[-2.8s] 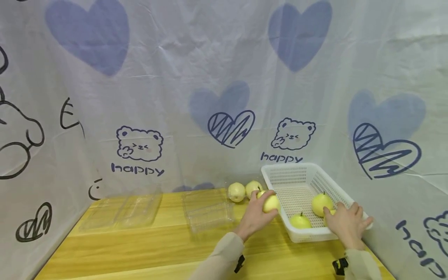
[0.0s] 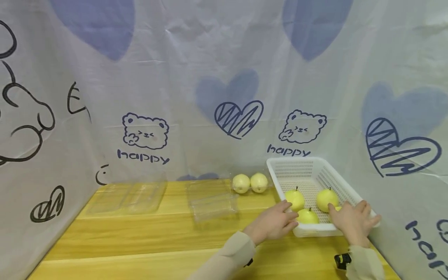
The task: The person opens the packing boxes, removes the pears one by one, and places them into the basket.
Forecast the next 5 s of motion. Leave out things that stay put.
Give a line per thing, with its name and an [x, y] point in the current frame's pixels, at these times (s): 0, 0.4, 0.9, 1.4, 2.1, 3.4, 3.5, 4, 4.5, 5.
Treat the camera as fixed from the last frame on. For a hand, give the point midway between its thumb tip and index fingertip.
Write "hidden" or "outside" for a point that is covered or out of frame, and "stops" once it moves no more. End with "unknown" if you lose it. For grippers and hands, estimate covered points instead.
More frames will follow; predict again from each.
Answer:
clear plastic clamshell box: [213, 201] [213, 201] [213, 201] [213, 201] [212, 199] [208, 210] [206, 211] [197, 223] [173, 234] [146, 239]
left hand: [293, 215] [281, 220] [255, 211] [225, 199] [201, 197] [198, 218] [200, 221] [212, 232] [195, 256] [161, 254]
right hand: [331, 201] [331, 199] [320, 198] [292, 199] [260, 205] [245, 215] stops

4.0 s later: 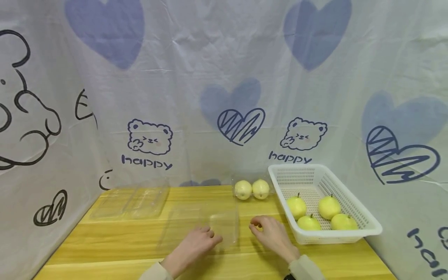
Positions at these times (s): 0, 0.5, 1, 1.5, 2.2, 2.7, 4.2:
clear plastic clamshell box: [199, 228] [175, 238] [149, 243] [122, 238] [109, 231] [111, 231] [99, 240]
left hand: [214, 237] [197, 261] [163, 258] [130, 259] [113, 255] [135, 245] [204, 210]
right hand: [247, 220] [247, 220] [248, 218] [254, 205] [265, 202] [266, 201] [261, 203]

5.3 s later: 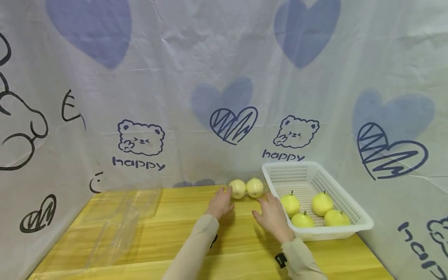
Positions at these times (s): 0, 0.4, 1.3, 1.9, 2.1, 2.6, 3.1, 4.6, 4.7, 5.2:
clear plastic clamshell box: [246, 187] [246, 188] [238, 194] [227, 203] [225, 207] [223, 210] [223, 210] [224, 207] stops
pale yellow pear: [237, 189] [238, 189] [229, 198] [218, 208] [216, 211] [213, 214] [213, 214] [214, 209] stops
yellow pear: [255, 188] [255, 188] [246, 193] [237, 205] [235, 208] stops
left hand: [231, 193] [232, 193] [224, 200] [213, 211] [210, 213] [206, 215] [207, 215] [206, 208] [207, 208] [212, 207]
right hand: [252, 203] [253, 203] [252, 203] [244, 206] [243, 207] [240, 208] [232, 209] stops

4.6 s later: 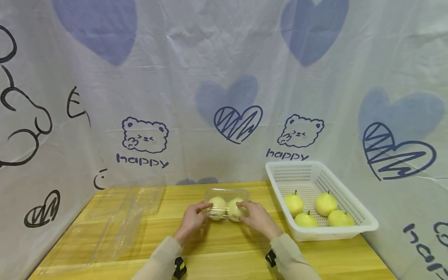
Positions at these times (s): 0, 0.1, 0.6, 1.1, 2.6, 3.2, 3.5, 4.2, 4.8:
pale yellow pear: [217, 208] [217, 207] [217, 207] [218, 204] [218, 211] [217, 213] [216, 219] stops
left hand: [210, 206] [210, 207] [215, 206] [212, 204] [212, 204] [211, 206] [211, 204] [204, 188] [203, 193]
right hand: [235, 207] [235, 207] [235, 206] [235, 206] [243, 205] [247, 205] [246, 203] [242, 189] [239, 199]

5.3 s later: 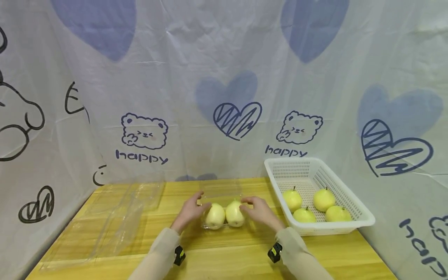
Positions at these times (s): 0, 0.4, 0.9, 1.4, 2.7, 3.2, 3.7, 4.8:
yellow pear: [235, 214] [235, 214] [235, 214] [235, 214] [233, 211] [235, 200] [254, 188] [304, 187]
left hand: [207, 195] [215, 202] [218, 205] [219, 205] [202, 203] [203, 201] [220, 197] [285, 220]
right hand: [238, 200] [238, 202] [239, 204] [235, 204] [225, 207] [228, 197] [246, 184] [291, 185]

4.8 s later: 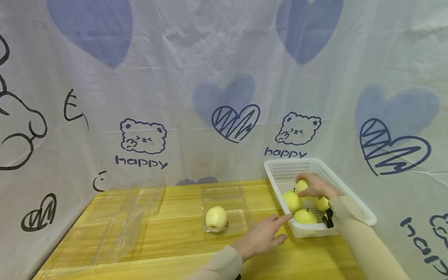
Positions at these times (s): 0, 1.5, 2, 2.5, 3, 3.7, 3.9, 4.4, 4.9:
yellow pear: [304, 188] [313, 205] [314, 209] stops
left hand: [286, 222] [292, 227] [292, 227] [292, 227] [288, 229] [255, 218] [245, 215] [226, 211] [203, 206]
right hand: [291, 186] [306, 203] [311, 203] [312, 200] [303, 190] [271, 189] [265, 191] [254, 199] [239, 208]

